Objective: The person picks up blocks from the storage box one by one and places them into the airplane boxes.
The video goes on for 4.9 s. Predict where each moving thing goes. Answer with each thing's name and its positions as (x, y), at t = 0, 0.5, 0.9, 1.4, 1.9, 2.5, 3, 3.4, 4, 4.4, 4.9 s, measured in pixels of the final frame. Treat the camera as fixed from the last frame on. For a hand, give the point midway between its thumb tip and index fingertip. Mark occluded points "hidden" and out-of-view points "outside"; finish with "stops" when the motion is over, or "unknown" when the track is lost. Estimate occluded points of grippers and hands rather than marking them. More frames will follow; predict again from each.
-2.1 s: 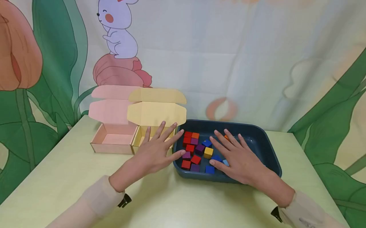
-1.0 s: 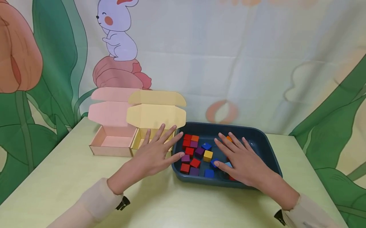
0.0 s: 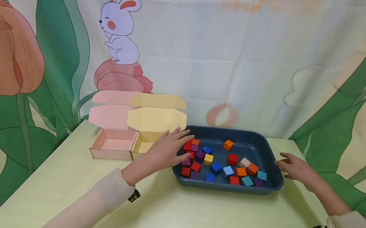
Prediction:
orange block: (229, 145) (229, 145) (229, 145) (229, 145) (229, 145) (229, 146) (231, 146) (231, 146) (236, 135) (217, 133) (179, 130)
left hand: (188, 142) (201, 136) (213, 131) (225, 134) (223, 140) (223, 142) (222, 143) (223, 142) (226, 133) (210, 132) (176, 131)

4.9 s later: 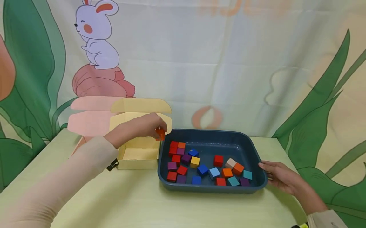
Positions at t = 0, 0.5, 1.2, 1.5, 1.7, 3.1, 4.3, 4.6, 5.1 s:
orange block: (161, 134) (144, 141) (149, 140) (149, 143) (150, 147) (151, 156) (157, 158) stops
left hand: (161, 135) (147, 140) (152, 139) (151, 141) (151, 143) (151, 150) (154, 154) stops

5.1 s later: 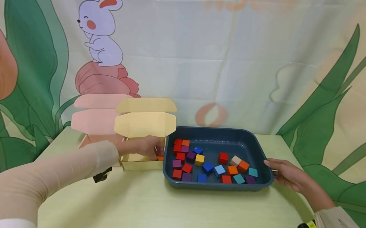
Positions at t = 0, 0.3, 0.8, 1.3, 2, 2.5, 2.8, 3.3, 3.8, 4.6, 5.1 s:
red block: (224, 158) (224, 158) (224, 158) (223, 158) (223, 158) (226, 156) (228, 149) (196, 132) (152, 140) (152, 156) (153, 157)
left hand: (158, 153) (162, 142) (210, 143) (218, 153) (219, 155) (221, 151) (222, 144) (194, 130) (155, 137) (154, 152) (155, 156)

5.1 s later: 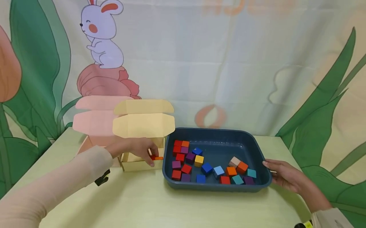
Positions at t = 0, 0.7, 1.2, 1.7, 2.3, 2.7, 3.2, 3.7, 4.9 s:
beige block: (234, 162) (234, 162) (234, 162) (234, 162) (234, 162) (236, 162) (236, 161) (238, 151) (144, 145)
left hand: (155, 156) (152, 159) (152, 155) (199, 139) (227, 158) (226, 159) (226, 158) (231, 147) (146, 142)

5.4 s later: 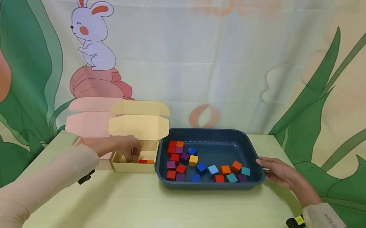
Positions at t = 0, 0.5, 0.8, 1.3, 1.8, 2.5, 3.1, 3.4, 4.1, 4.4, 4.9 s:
dark orange block: (237, 167) (237, 167) (237, 167) (237, 167) (237, 167) (237, 167) (235, 167) (235, 167) (233, 167) (231, 163) (193, 137)

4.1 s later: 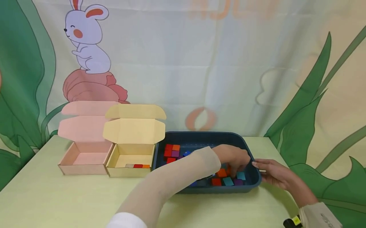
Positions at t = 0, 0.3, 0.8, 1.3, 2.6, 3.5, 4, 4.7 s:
dark orange block: (230, 170) (228, 166) (189, 140) (134, 151) (119, 163) stops
left hand: (225, 169) (222, 162) (186, 144) (138, 149) (125, 159) (128, 161) (135, 153) (220, 157)

